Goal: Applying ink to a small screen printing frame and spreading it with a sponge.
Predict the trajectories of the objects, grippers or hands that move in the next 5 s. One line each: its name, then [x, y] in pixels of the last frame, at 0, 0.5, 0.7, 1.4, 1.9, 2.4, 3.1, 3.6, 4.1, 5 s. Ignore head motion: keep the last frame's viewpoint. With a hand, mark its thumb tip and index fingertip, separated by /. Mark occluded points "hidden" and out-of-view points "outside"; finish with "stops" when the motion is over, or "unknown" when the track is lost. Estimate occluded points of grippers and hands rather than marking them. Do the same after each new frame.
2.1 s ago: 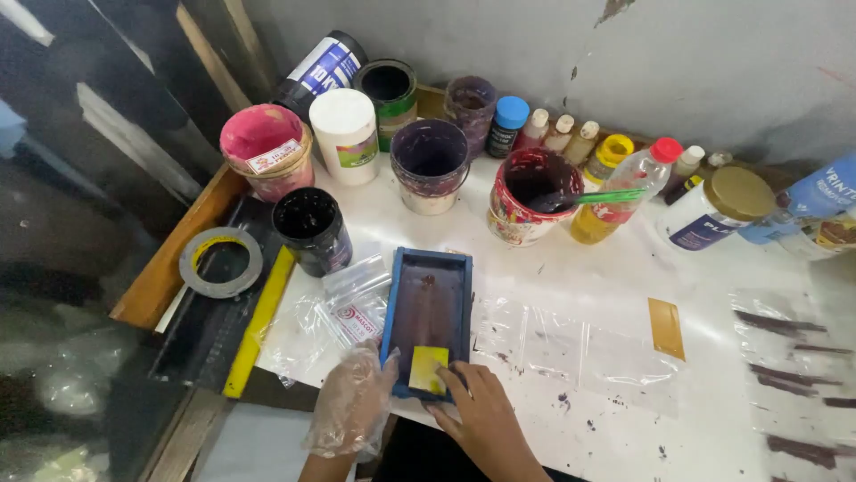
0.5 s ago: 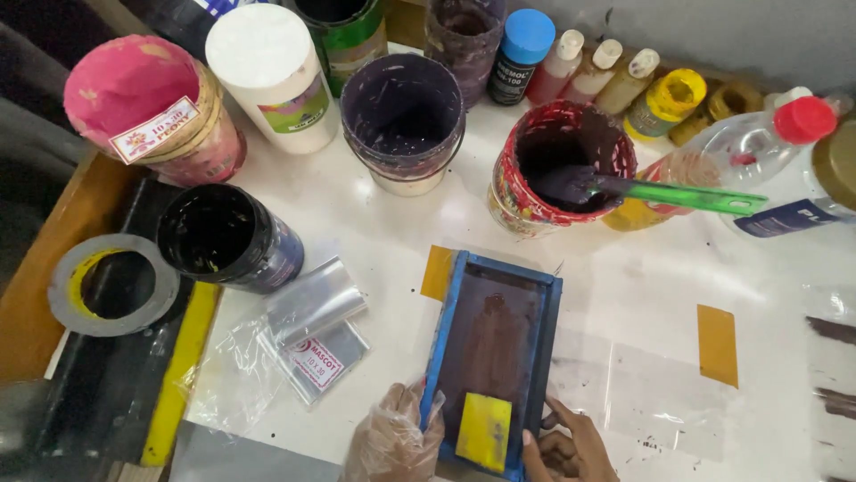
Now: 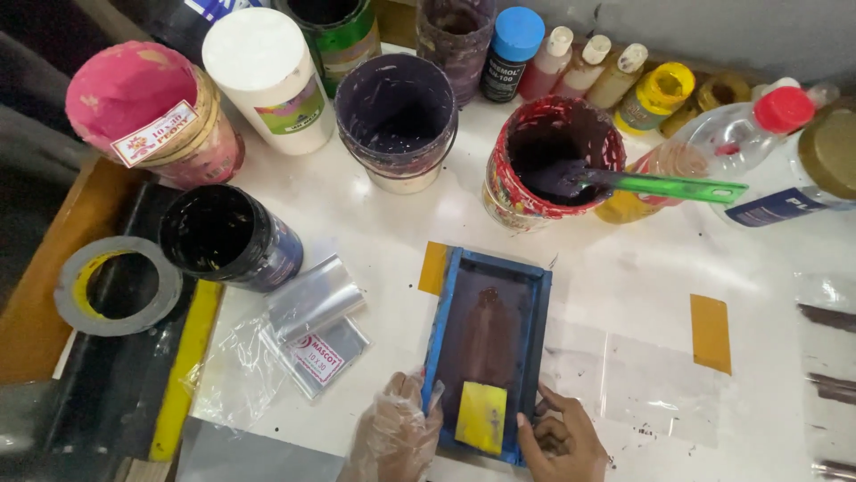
blue screen printing frame: [487, 353] [487, 358] [485, 374] [484, 364] [481, 361] [483, 369] [486, 367] [485, 364] stops
yellow sponge squeegee: [481, 416] [482, 416] [482, 416] [480, 411] [470, 417] [492, 363] [485, 305] [505, 323] [486, 331] [477, 403]
left hand: [441, 400]/[421, 376] [427, 427]/[387, 358] [455, 480]/[421, 374] [457, 442]/[428, 365] [444, 428]/[428, 363] [476, 446]/[425, 365] [479, 445]/[426, 369] [478, 444]/[427, 364] [476, 448]/[426, 368] [471, 453]/[430, 371]
right hand: [514, 418]/[543, 392] [517, 416]/[540, 389] [519, 428]/[540, 394] [502, 446]/[483, 406] [462, 468]/[475, 425] [509, 379]/[503, 358] [499, 318]/[491, 303] [516, 322]/[513, 306] [492, 357]/[487, 334] [490, 434]/[479, 402]

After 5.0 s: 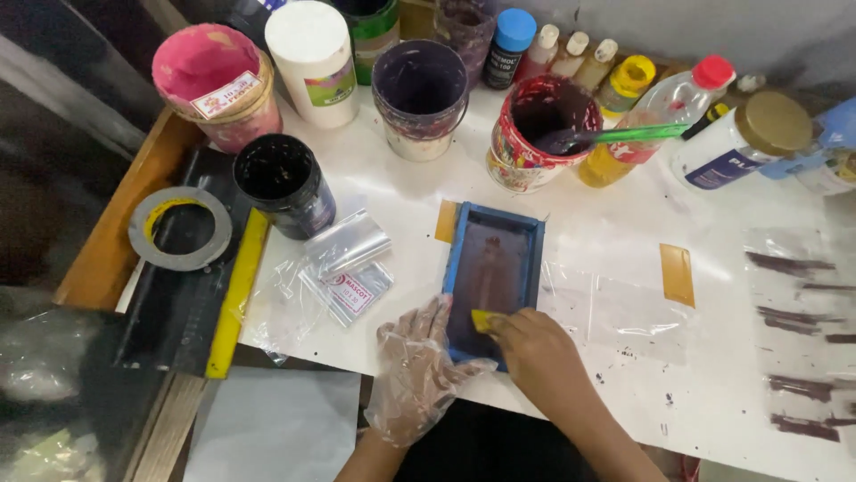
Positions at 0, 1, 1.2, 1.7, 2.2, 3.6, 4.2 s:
yellow sponge squeegee: [487, 321] [503, 249] [499, 258] [500, 264] [494, 245] [502, 235] [510, 249]
right hand: [499, 345]/[489, 319] [517, 258]/[512, 247] [504, 278]/[502, 265] [507, 276]/[504, 267] [502, 251]/[495, 245] [516, 246]/[513, 236] [521, 247]/[517, 239]

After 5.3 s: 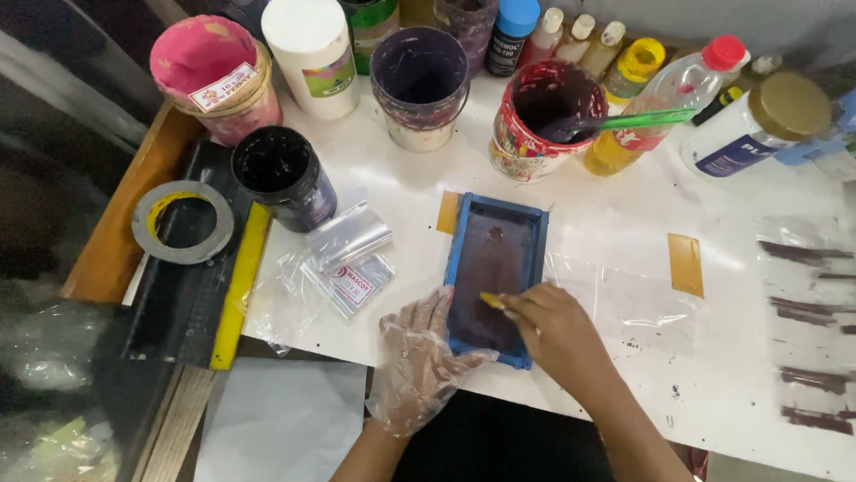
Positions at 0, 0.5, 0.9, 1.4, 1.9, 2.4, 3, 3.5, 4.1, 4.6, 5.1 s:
yellow sponge squeegee: [494, 301] [502, 266] [492, 326] [500, 237] [495, 300] [505, 305] [506, 340] stops
left hand: [489, 353]/[448, 288] [492, 351]/[447, 286] [485, 351]/[447, 291] [493, 350]/[448, 287] [488, 351]/[447, 289] [489, 350]/[445, 292] [488, 349]/[447, 288] [468, 307]/[443, 269] [446, 302]/[438, 275] [445, 309]/[448, 282] [442, 308]/[449, 278]
right hand: [510, 320]/[503, 302] [501, 307]/[497, 273] [498, 368]/[486, 337] [512, 253]/[507, 241] [499, 348]/[489, 308] [520, 318]/[511, 303] [519, 372]/[514, 338] [574, 305]/[570, 277] [537, 299]/[541, 267] stops

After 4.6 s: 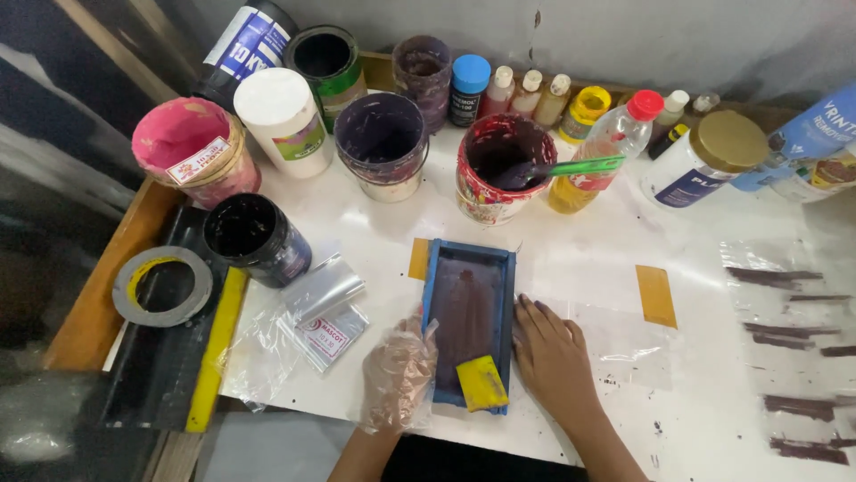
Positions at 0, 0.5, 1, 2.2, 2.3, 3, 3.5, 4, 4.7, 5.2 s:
blue screen printing frame: [468, 324] [469, 326] [470, 323] [389, 312] [383, 314] [492, 347] [515, 333] [585, 323] [514, 328] [512, 327]
yellow sponge squeegee: [481, 383] [481, 383] [480, 386] [422, 397] [417, 396] [509, 424] [531, 400] [603, 395] [537, 390] [530, 384]
left hand: [426, 354]/[427, 326] [423, 354]/[428, 322] [428, 342]/[423, 309] [339, 333]/[316, 312] [335, 334]/[311, 317] [448, 354]/[431, 321] [461, 358]/[469, 322] [446, 337]/[430, 301] [484, 344]/[455, 304] [472, 350]/[457, 313]
right hand: [513, 341]/[516, 305] [509, 343]/[514, 306] [511, 344]/[514, 307] [530, 338]/[517, 310] [527, 338]/[516, 311] [553, 384]/[559, 346] [550, 359]/[574, 330] [623, 355]/[639, 331] [550, 350]/[568, 321] [543, 347]/[565, 319]

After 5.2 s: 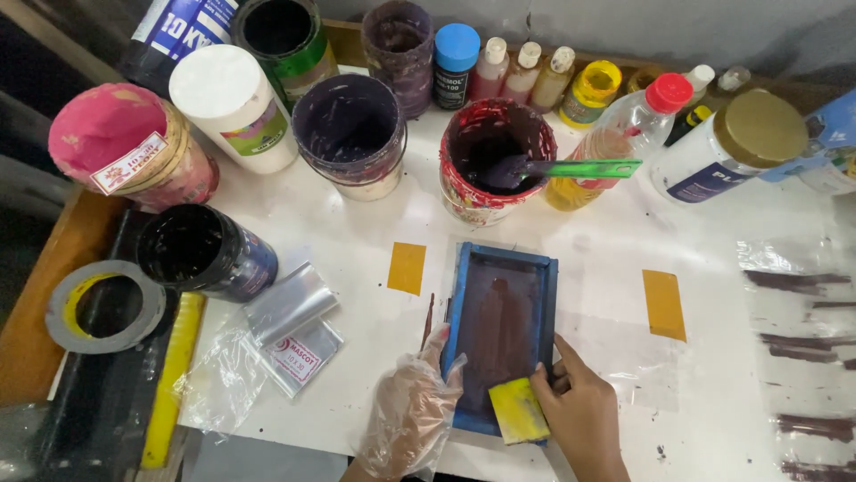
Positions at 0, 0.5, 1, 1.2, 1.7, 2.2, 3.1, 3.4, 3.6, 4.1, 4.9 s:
yellow sponge squeegee: [519, 410] [518, 409] [517, 408] [517, 407] [516, 407] [516, 410] [508, 295] [498, 289] [499, 298] [506, 315] [492, 379]
left hand: [457, 365]/[441, 323] [456, 366]/[441, 323] [456, 369]/[441, 324] [456, 367]/[440, 323] [455, 366]/[441, 325] [481, 392]/[450, 333] [486, 413]/[454, 354] [485, 414]/[454, 354] [485, 415]/[453, 356] [483, 414]/[453, 356] [484, 416]/[451, 349]
right hand: [534, 367]/[559, 333] [531, 369]/[559, 333] [531, 369]/[558, 333] [531, 369]/[556, 332] [529, 368]/[552, 333] [550, 381]/[563, 339] [526, 315]/[523, 296] [512, 305]/[507, 290] [517, 312]/[511, 299] [520, 356]/[501, 323] [512, 398]/[500, 377]

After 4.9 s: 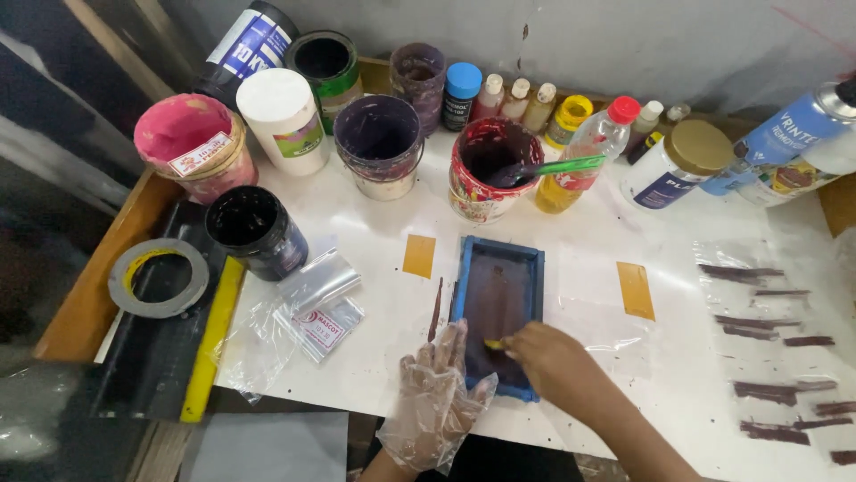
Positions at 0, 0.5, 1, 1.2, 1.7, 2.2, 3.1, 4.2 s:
yellow sponge squeegee: [496, 344] [501, 302] [499, 351] [496, 351] [499, 349] [500, 338] [513, 358] [518, 376]
right hand: [513, 362]/[502, 344] [513, 343]/[498, 310] [515, 386]/[495, 359] [513, 375]/[497, 353] [514, 389]/[493, 355] [515, 366]/[506, 342] [527, 389]/[517, 364] [527, 322]/[550, 304]

